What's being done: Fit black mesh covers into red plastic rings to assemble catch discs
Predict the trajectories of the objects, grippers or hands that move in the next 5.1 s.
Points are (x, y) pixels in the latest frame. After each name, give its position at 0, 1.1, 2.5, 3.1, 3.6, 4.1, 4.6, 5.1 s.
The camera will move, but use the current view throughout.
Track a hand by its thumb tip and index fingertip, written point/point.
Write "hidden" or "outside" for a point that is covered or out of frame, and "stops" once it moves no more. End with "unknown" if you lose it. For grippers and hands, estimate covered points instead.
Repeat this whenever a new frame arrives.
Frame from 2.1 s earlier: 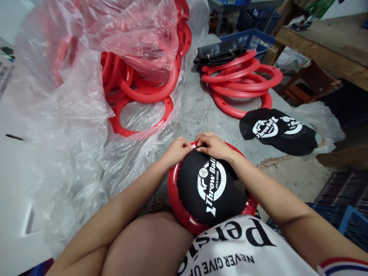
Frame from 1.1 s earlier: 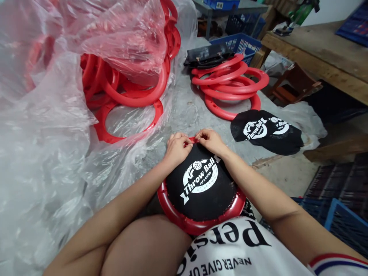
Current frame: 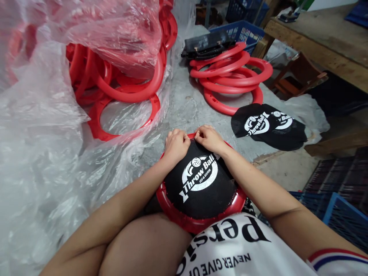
red ring with black mesh cover: (201, 182) (199, 186) (202, 199) (199, 188) (200, 185) (198, 187) (201, 190) (204, 160)
left hand: (186, 138)/(188, 142) (180, 154)/(179, 134) (188, 163)/(191, 161) (184, 150)/(185, 152) (182, 149)/(182, 149) (181, 150)/(181, 152) (184, 149)/(183, 147) (175, 144)/(175, 137)
right hand: (197, 135)/(197, 138) (195, 141)/(195, 138) (206, 156)/(204, 152) (191, 148)/(192, 148) (189, 144)/(191, 146) (189, 145)/(193, 148) (191, 143)/(190, 144) (196, 125)/(193, 124)

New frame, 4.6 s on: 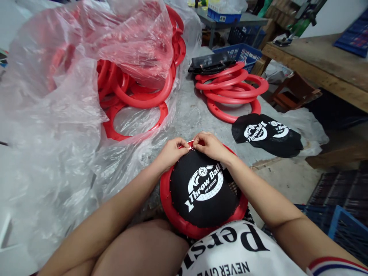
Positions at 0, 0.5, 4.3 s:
red ring with black mesh cover: (204, 189) (207, 160) (197, 164)
left hand: (188, 150)/(188, 148) (180, 146)/(181, 140) (97, 216)/(107, 202)
right hand: (194, 146)/(194, 146) (200, 129)/(198, 127) (252, 200)/(248, 212)

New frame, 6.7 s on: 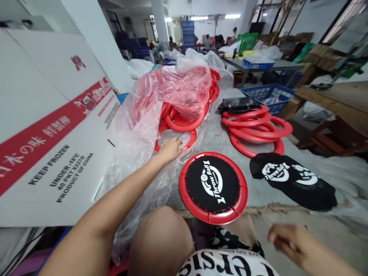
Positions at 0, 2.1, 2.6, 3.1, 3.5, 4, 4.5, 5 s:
red ribbed plastic ring: (186, 113) (162, 137) (149, 146) (172, 127) (217, 180) (213, 187) stops
left hand: (182, 148)/(183, 144) (162, 132)/(156, 134) (147, 144)/(141, 139) (136, 129)/(138, 133) (188, 165)/(192, 170) (194, 171)/(194, 172) (190, 155)/(190, 155) (180, 161)/(183, 159)

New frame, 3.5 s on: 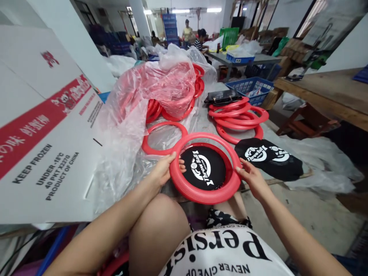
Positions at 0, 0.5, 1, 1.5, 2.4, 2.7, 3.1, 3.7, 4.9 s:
red ring with black mesh cover: (204, 166) (204, 166) (204, 166) (204, 166) (206, 167) (212, 162) (209, 157) (209, 154) (210, 152)
red ribbed plastic ring: (205, 168) (203, 174) (203, 174) (204, 174) (208, 168) (213, 162) (212, 161) (211, 155) (210, 152)
left hand: (177, 155)/(181, 158) (183, 161)/(183, 162) (179, 148)/(179, 148) (170, 154)/(172, 152) (187, 140)/(191, 143) (193, 132)/(198, 139) (185, 136)/(190, 141) (180, 137)/(187, 141) (181, 139)/(189, 142)
right hand: (237, 166)/(237, 158) (228, 169)/(231, 161) (227, 168)/(229, 161) (227, 168)/(229, 161) (232, 164)/(233, 157) (234, 162)/(237, 154) (234, 158)/(238, 152) (232, 151)/(237, 143) (233, 148)/(238, 141)

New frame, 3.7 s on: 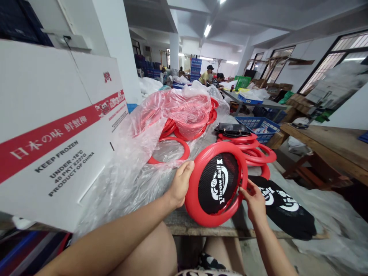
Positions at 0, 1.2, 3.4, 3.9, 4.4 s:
red ring with black mesh cover: (217, 184) (218, 182) (263, 252) (261, 262) (250, 236)
red ribbed plastic ring: (217, 185) (217, 181) outside outside (248, 221)
left hand: (195, 161)/(199, 165) (196, 163)/(200, 167) (230, 275)/(218, 267) outside unknown

